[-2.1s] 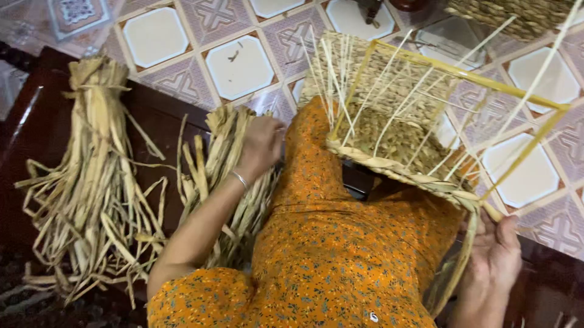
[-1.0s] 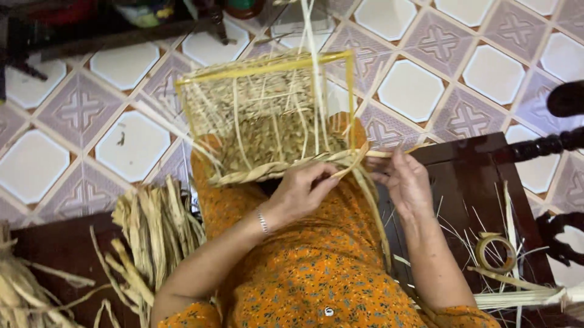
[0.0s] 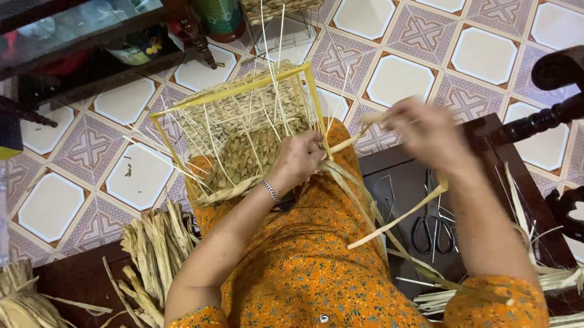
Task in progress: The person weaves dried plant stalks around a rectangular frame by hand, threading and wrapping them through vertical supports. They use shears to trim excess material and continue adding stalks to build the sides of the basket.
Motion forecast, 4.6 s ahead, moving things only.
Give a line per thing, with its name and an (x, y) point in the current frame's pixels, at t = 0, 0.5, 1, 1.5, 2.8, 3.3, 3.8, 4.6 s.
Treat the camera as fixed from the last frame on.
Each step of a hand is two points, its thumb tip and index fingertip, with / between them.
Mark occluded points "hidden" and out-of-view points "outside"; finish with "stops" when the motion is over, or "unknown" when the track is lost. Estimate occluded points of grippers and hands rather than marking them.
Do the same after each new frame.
long pale dried stalk: (406, 212) (401, 217) (447, 144) (340, 234) (301, 255) (299, 254) (294, 261) (306, 261)
left hand: (318, 152)/(321, 141) (321, 159)/(319, 140) (325, 163)/(325, 159) (334, 164)/(336, 156) (323, 173)/(332, 160) (328, 146)/(315, 127) (326, 173)/(315, 146) (247, 203)/(260, 207)
right hand: (391, 124)/(388, 121) (344, 150)/(348, 155) (344, 156)/(355, 143) (341, 203)/(332, 216) (337, 145)/(336, 136) (335, 149)/(329, 152) (333, 141)/(335, 141) (332, 142)/(339, 136)

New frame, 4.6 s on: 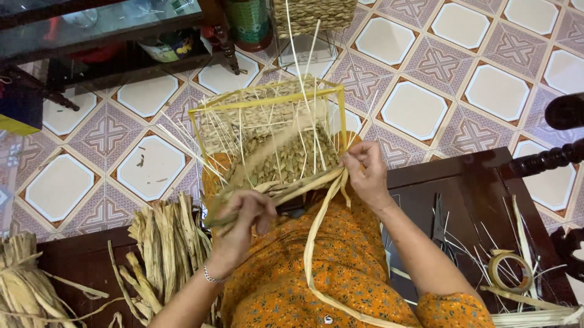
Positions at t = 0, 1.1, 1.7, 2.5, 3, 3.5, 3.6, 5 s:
long pale dried stalk: (309, 269) (439, 177) (422, 189) (309, 236) (242, 189) (230, 195) (238, 199) (300, 231)
left hand: (262, 202)/(273, 208) (322, 168)/(315, 175) (321, 164)/(318, 172) (295, 182)/(298, 172) (311, 194)/(297, 179) (295, 174)/(291, 173) (314, 183)/(314, 176) (283, 180)/(291, 174)
right hand: (346, 155)/(354, 151) (344, 173)/(337, 165) (342, 174)/(337, 172) (330, 169)/(328, 165) (329, 157)/(342, 142) (321, 180)/(319, 172) (327, 177)/(326, 175) (323, 167)/(325, 170)

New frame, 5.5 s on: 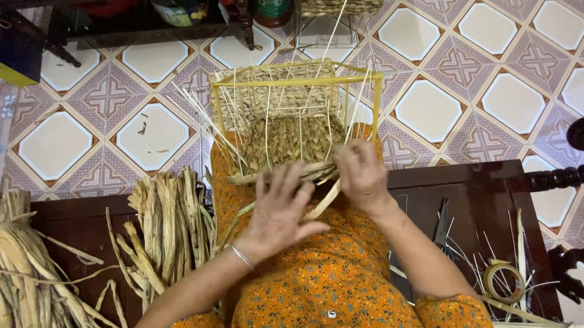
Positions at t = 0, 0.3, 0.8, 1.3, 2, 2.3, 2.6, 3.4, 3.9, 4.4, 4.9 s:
black shears: (442, 235) (442, 235) (442, 235) (442, 235) (442, 235) (442, 235) (442, 235) (440, 246) (525, 193) (452, 145) (441, 118)
long pale dried stalk: (319, 208) (303, 181) (238, 123) (247, 150) (255, 189) (255, 192) (238, 186) (262, 186) (277, 194) stops
left hand: (328, 225)/(307, 184) (279, 182)/(283, 181) (312, 167)/(313, 167) (310, 180)/(315, 183) (284, 184)/(281, 188) (289, 186)/(286, 184) (279, 180)/(282, 181) (283, 180)/(289, 171) (324, 110)/(322, 117) (389, 53)/(381, 49) (393, 46)/(383, 47)
right hand: (335, 155)/(338, 149) (332, 183)/(326, 165) (338, 172)/(337, 169) (329, 165)/(326, 160) (322, 159)/(327, 161) (330, 167)/(334, 151) (408, 172)/(405, 168) (431, 264)/(441, 258) (523, 219)/(491, 183) (417, 176)/(433, 141) (397, 153)/(416, 118)

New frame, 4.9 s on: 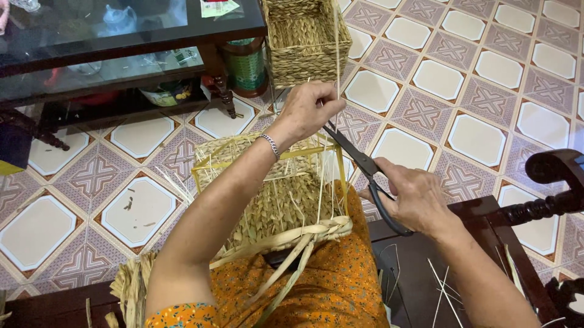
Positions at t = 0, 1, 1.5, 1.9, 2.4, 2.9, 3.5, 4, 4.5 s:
partly woven basket with yellow frame: (278, 194) (278, 194) (278, 194) (273, 186) (278, 182) (272, 183) (280, 186) (284, 190) (279, 186)
black shears: (367, 168) (349, 159) (433, 255) (425, 278) (329, 279) stops
long pale dried stalk: (260, 246) (260, 246) (260, 246) (216, 252) (224, 246) (202, 256) (251, 256) stops
left hand: (342, 107)/(335, 108) (348, 139)/(343, 131) (274, 229)/(267, 196) (271, 237)/(272, 232) (285, 283)/(278, 231) (272, 232)/(276, 227) (270, 208)/(275, 188) (277, 217)/(273, 189) (278, 214)/(277, 184)
right hand: (364, 194)/(375, 161) (361, 164)/(379, 137) (441, 265)/(452, 256) (433, 294)/(448, 275) (366, 235)/(361, 231) (286, 237)/(280, 224) (292, 202)/(294, 204) (293, 221)/(292, 216) (285, 229)/(281, 223)

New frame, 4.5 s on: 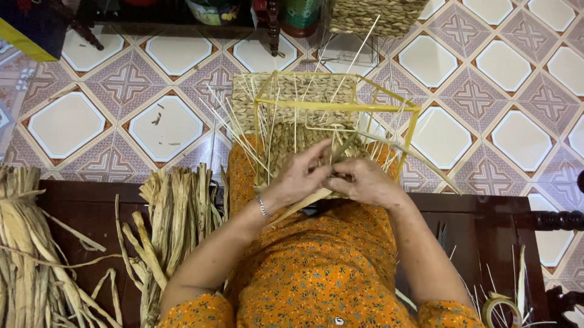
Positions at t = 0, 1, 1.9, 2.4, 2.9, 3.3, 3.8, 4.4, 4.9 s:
long pale dried stalk: (299, 206) (299, 206) (264, 185) (286, 125) (247, 182) (231, 165) (288, 190) (248, 189) (289, 185)
left hand: (325, 169)/(331, 138) (282, 179)/(290, 183) (262, 184)/(262, 178) (299, 175)/(286, 186) (321, 196)/(324, 191) (316, 172)/(298, 153) (285, 196)/(278, 201) (298, 194)/(295, 184) (281, 175)/(281, 178)
right hand: (327, 186)/(323, 179) (327, 161)/(328, 161) (320, 173)/(309, 158) (332, 171)/(325, 162) (318, 173)/(312, 169) (311, 177)/(311, 173) (323, 164)/(325, 169) (311, 166)/(305, 160) (312, 176)/(308, 169)

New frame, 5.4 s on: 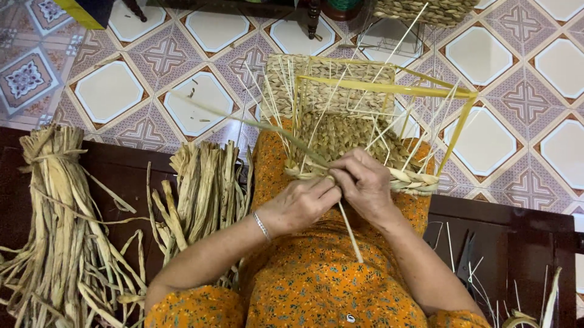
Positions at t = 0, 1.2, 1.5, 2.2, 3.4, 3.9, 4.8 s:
partly woven basket with yellow frame: (372, 132) (355, 131) (352, 131) (359, 130) (368, 129) (366, 131) (373, 132)
long pale dried stalk: (349, 228) (283, 204) (283, 204) (283, 204) hidden hidden hidden
olive-tan dried stalk: hidden hidden hidden (162, 221) (232, 165) (273, 172) (233, 177)
left hand: (327, 188)/(326, 193) (247, 161)/(246, 173) (233, 170)/(228, 176) (124, 138)/(127, 140) (309, 189)/(307, 172) (259, 168)/(263, 164) (307, 156)/(304, 163)
right hand: (334, 170)/(334, 166) (329, 162)/(335, 167) (325, 170)/(327, 168) (329, 170)/(330, 167) (330, 157)/(339, 159) (314, 176)/(306, 166) (323, 163)/(321, 159)

